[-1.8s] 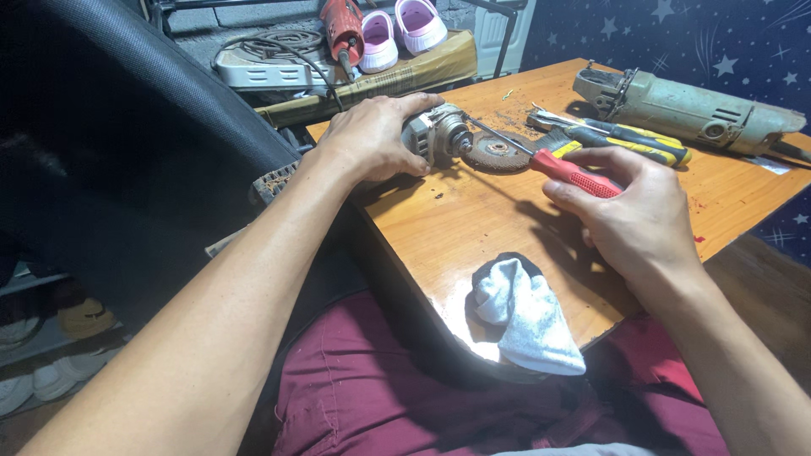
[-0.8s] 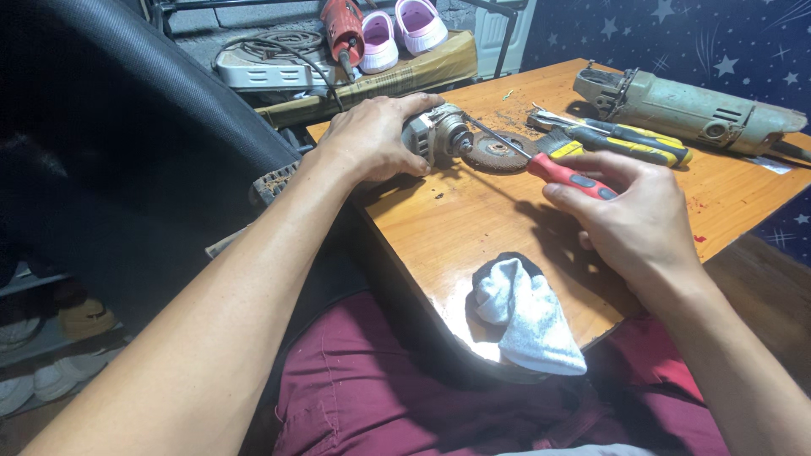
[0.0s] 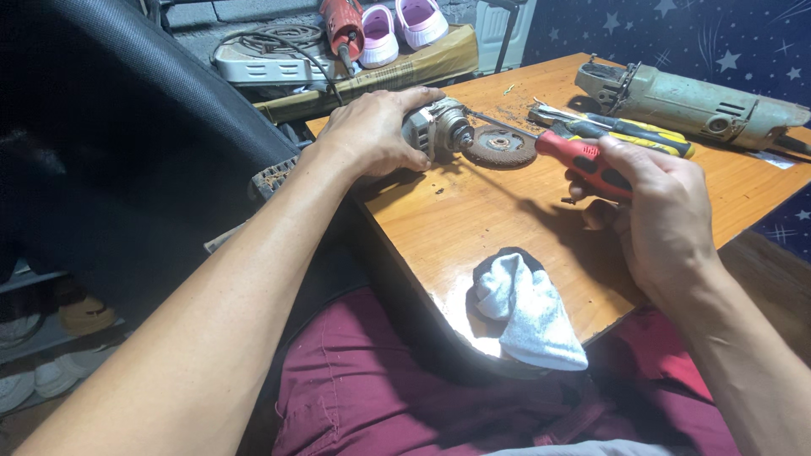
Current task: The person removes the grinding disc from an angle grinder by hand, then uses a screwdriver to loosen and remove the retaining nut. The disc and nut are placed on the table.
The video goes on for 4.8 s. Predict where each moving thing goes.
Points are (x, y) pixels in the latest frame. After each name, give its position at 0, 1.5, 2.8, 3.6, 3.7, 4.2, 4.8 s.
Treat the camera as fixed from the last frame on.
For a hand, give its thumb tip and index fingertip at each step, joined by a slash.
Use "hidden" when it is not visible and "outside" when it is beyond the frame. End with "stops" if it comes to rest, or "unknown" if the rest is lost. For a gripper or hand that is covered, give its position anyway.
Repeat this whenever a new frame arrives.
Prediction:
red-handled screwdriver: (547, 143) (546, 154) (540, 157) stops
right hand: (615, 141)/(581, 148) (572, 169)/(563, 161) (581, 154)/(563, 177) (572, 166)/(564, 167) (576, 145)/(558, 174) (574, 148)/(561, 180) (570, 161)/(557, 176)

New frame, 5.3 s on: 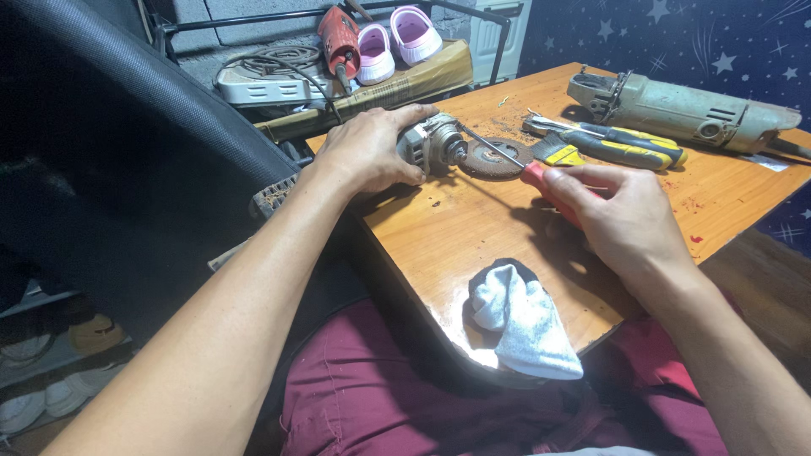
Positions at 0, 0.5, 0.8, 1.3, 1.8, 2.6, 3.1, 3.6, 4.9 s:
right hand: (549, 177)/(548, 175) (581, 164)/(557, 165) (546, 204)/(550, 160) (558, 180)/(557, 173) (577, 161)/(563, 208) (565, 183)/(564, 174) (564, 170)/(560, 186) (576, 166)/(562, 188) (554, 188)/(560, 170)

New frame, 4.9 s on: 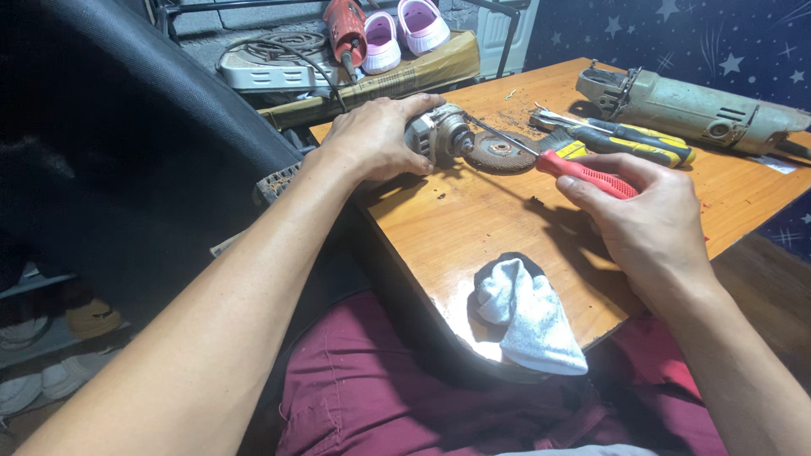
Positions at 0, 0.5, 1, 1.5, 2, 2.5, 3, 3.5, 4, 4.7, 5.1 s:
grey angle grinder with yellow label: (419, 136) (419, 133) (420, 135) (419, 136) (411, 152) (411, 152) (411, 152) (411, 152) (411, 152) (411, 152) (402, 142)
red-handled screwdriver: (546, 161) (544, 160) (544, 163) (549, 166) (552, 163) (544, 164) (560, 155) (555, 164) (554, 165) (550, 169) (532, 172)
small dark screw: hidden hidden hidden hidden (466, 109) (455, 111) (476, 138) (499, 165) (521, 193) stops
left hand: (428, 176)/(438, 99) (429, 175)/(437, 96) (428, 175)/(438, 97) (431, 173)/(437, 97) (452, 127)/(454, 97) (445, 109)/(445, 103) (434, 106)/(435, 98) (521, 179)/(524, 169) (515, 190)/(518, 176) (396, 103)/(414, 84) (416, 139)/(377, 108)
right hand: (562, 182)/(569, 164) (560, 185)/(576, 170) (559, 182)/(564, 169) (557, 193)/(571, 173) (569, 189)/(571, 169) (572, 182)/(566, 173) (584, 164)/(570, 182) (566, 171)/(567, 188) (567, 172)/(567, 192) (571, 174)/(567, 188) (554, 186)/(552, 182)

